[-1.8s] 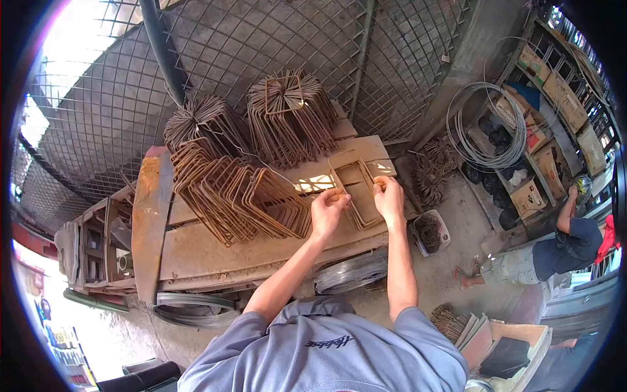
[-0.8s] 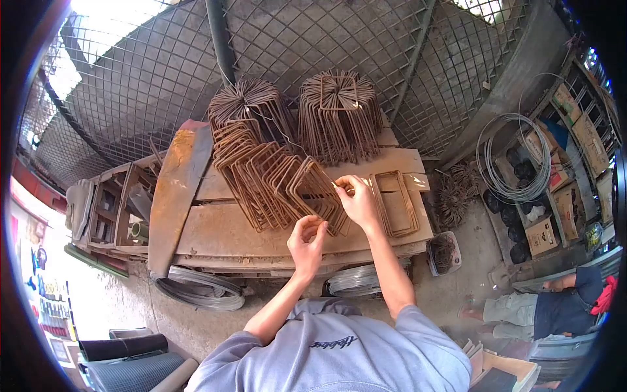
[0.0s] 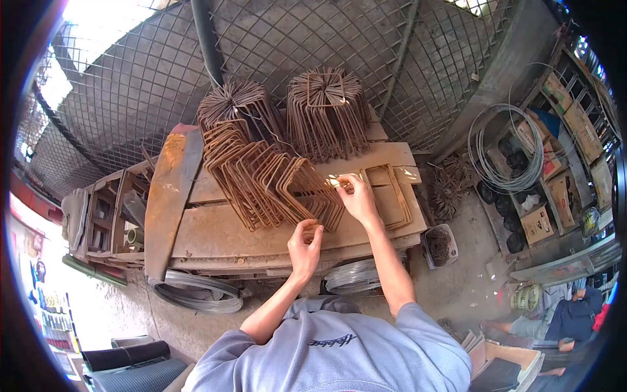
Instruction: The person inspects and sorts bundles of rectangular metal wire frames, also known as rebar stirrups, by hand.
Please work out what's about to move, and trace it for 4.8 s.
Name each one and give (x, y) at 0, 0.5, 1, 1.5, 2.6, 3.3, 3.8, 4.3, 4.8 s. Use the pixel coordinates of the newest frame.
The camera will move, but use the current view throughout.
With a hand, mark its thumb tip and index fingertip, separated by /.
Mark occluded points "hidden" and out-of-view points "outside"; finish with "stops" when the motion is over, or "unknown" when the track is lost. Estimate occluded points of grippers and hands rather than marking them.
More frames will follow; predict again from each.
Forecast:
rusty rectangular rebar stirrup: (385, 197) (385, 197) (387, 196) (358, 175) (312, 193) stops
rusty rectangular rebar stirrup: hidden hidden hidden hidden (385, 198) (385, 198) (385, 198) (386, 196) (382, 181)
left hand: (320, 227)/(314, 221) (375, 206)/(366, 204) (377, 201)/(370, 197) (353, 198)/(346, 186) (318, 218)/(312, 213) (318, 220)/(313, 217) (355, 220)/(351, 215) (378, 207)/(369, 199) (376, 199)/(368, 190)
right hand: (338, 187)/(339, 180) (399, 197)/(403, 190) (402, 194)/(403, 188) (372, 173)/(371, 165) (330, 184)/(329, 178) (332, 187)/(331, 180) (385, 186)/(389, 175) (401, 193)/(402, 186) (395, 175)/(396, 167)

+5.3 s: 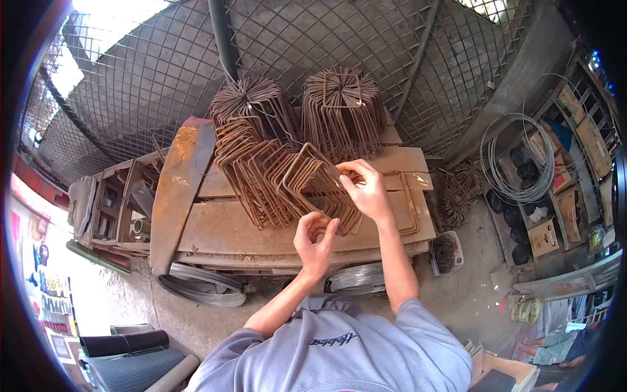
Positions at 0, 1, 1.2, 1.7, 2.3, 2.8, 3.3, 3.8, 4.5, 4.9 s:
rusty rectangular rebar stirrup: (397, 204) (397, 204) (397, 204) (397, 204) (395, 203) (395, 189) (326, 193) (327, 197) stops
left hand: (336, 222)/(321, 214) (330, 231)/(322, 217) (331, 231)/(324, 219) (374, 234)/(367, 228) (389, 217)/(379, 209) (389, 217)/(381, 204) (345, 230)/(331, 220) (334, 228)/(322, 221) (347, 234)/(340, 230) (386, 218)/(380, 210)
right hand: (344, 176)/(340, 168) (346, 191)/(346, 183) (348, 193)/(347, 183) (399, 200)/(406, 189) (413, 202)/(414, 196) (409, 188)/(409, 182) (344, 181)/(342, 176) (349, 191)/(350, 184) (363, 193)/(364, 185) (406, 205)/(412, 196)

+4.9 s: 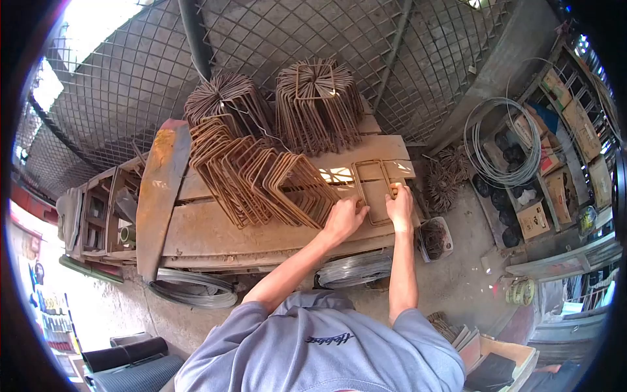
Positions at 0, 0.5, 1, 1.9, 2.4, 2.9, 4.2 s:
rusty rectangular rebar stirrup: (375, 191) (376, 191) (376, 188) (301, 188) (309, 193) stops
left hand: (367, 209)/(360, 201) (368, 205)/(361, 195) (363, 202)/(355, 192) (304, 221)/(295, 210) (312, 221)/(308, 215) (311, 228)/(303, 230) (367, 204)/(360, 188)
right hand: (387, 194)/(393, 185) (394, 193)/(394, 187) (392, 191)/(393, 184) (327, 184)/(324, 175) (331, 191)/(330, 181) (336, 196)/(335, 185) (392, 191)/(393, 188)

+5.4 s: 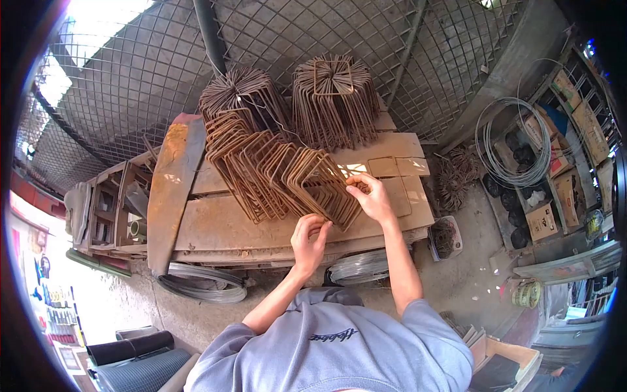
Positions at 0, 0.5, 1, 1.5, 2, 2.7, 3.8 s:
rusty rectangular rebar stirrup: (389, 188) (389, 188) (389, 188) (389, 188) (391, 189) (359, 173) (324, 194)
left hand: (329, 224)/(322, 220) (331, 221)/(325, 217) (332, 223)/(327, 221) (368, 232)/(363, 217) (385, 214)/(376, 199) (359, 214)/(354, 206) (319, 222)/(318, 217)
right hand: (349, 188)/(348, 182) (353, 187)/(352, 183) (360, 190)/(359, 185) (400, 191)/(404, 182) (407, 194)/(406, 187) (383, 177)/(381, 167) (353, 190)/(354, 177)

